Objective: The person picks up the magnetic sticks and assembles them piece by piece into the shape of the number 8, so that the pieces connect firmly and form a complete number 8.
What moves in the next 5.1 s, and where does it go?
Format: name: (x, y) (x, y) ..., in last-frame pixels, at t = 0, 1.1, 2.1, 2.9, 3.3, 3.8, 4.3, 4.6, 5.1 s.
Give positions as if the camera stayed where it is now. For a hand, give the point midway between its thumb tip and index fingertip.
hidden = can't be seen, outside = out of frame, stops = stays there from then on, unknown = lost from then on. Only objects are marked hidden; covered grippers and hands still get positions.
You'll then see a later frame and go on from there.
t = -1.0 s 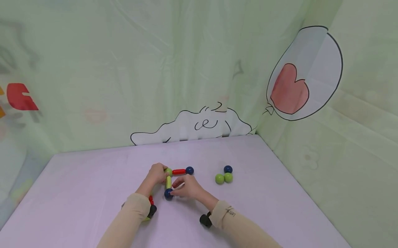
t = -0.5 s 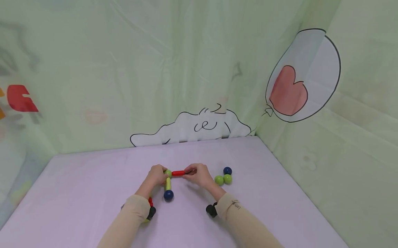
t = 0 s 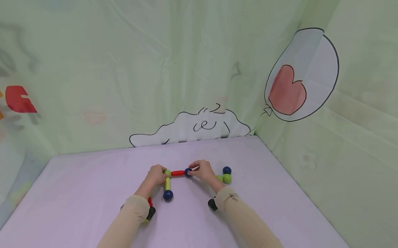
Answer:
yellow magnetic stick: hidden hidden (145, 195) (145, 195) (144, 194) (143, 193) (156, 183) (165, 183) (180, 186)
left hand: (177, 173) (177, 171) (170, 168) (152, 192) (150, 195) (151, 194) (164, 184) (174, 184) (187, 187)

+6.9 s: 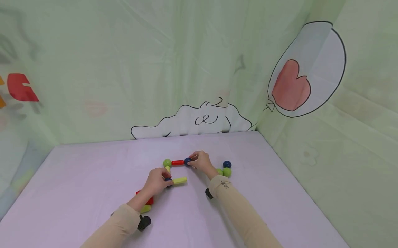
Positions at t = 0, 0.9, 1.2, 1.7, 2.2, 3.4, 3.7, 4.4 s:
green magnetic ball: (227, 172) (227, 172) (227, 172) hidden hidden (226, 174) (226, 178) (218, 183)
right hand: (198, 160) (197, 161) (199, 160) (210, 162) (226, 165) (236, 173) (235, 177) (228, 182)

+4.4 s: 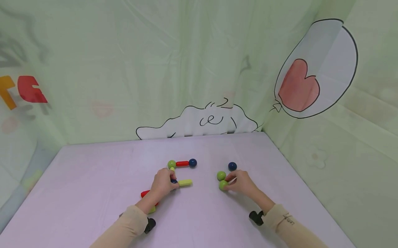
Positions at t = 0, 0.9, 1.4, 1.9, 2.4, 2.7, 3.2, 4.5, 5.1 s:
green magnetic ball: (223, 185) (203, 185) (197, 182) stops
red magnetic stick: hidden hidden hidden hidden hidden hidden (152, 194) (149, 192) (165, 178)
left hand: (187, 183) (187, 183) (187, 184) (187, 183) (187, 183) (187, 183) (175, 181) (159, 191) (174, 177)
right hand: (234, 184) (213, 184) (207, 181) stops

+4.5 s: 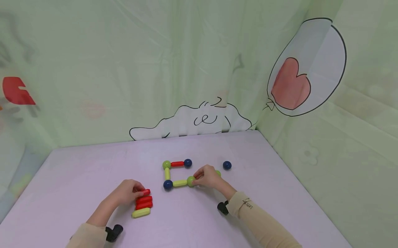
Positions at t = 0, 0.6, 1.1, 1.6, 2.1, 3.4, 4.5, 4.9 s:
magnetic stick and ball assembly: (174, 164) (174, 164) (174, 164) (174, 164) (177, 162) (176, 164) (173, 158) (172, 155)
yellow magnetic stick: (180, 183) (180, 183) (180, 183) (180, 183) (180, 183) (180, 183) (179, 175) (177, 173)
green magnetic ball: (191, 181) (191, 182) (191, 181) (191, 182) (191, 182) (191, 182) (189, 173) (188, 170)
red magnetic stick: (144, 193) (159, 179) (175, 175) (186, 172) (188, 171) (189, 171) (187, 164) (186, 161)
left hand: (154, 192) (169, 178) (184, 173) (194, 170) (196, 170) (188, 172) (176, 177) (175, 174)
right hand: (202, 180) (202, 180) (202, 181) (202, 181) (202, 181) (202, 181) (200, 173) (199, 170)

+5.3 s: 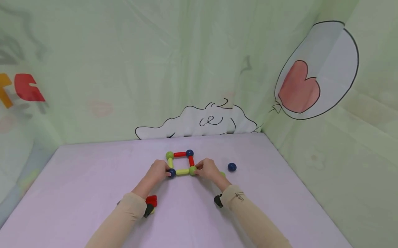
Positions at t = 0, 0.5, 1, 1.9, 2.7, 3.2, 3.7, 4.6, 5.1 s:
red magnetic stick: (152, 198) (152, 198) (152, 198) (151, 199) (155, 193) (162, 189) (170, 187) (173, 186) (173, 186)
left hand: (180, 173) (180, 174) (179, 172) (161, 198) (165, 192) (171, 186) (177, 184) (180, 183) (180, 183)

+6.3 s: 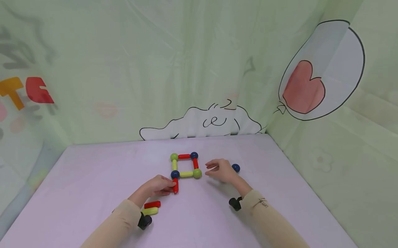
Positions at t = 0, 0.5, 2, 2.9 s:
green magnetic ball: (225, 178) (224, 178) (202, 193) (183, 201)
right hand: (215, 169) (228, 170) (212, 191) (192, 199)

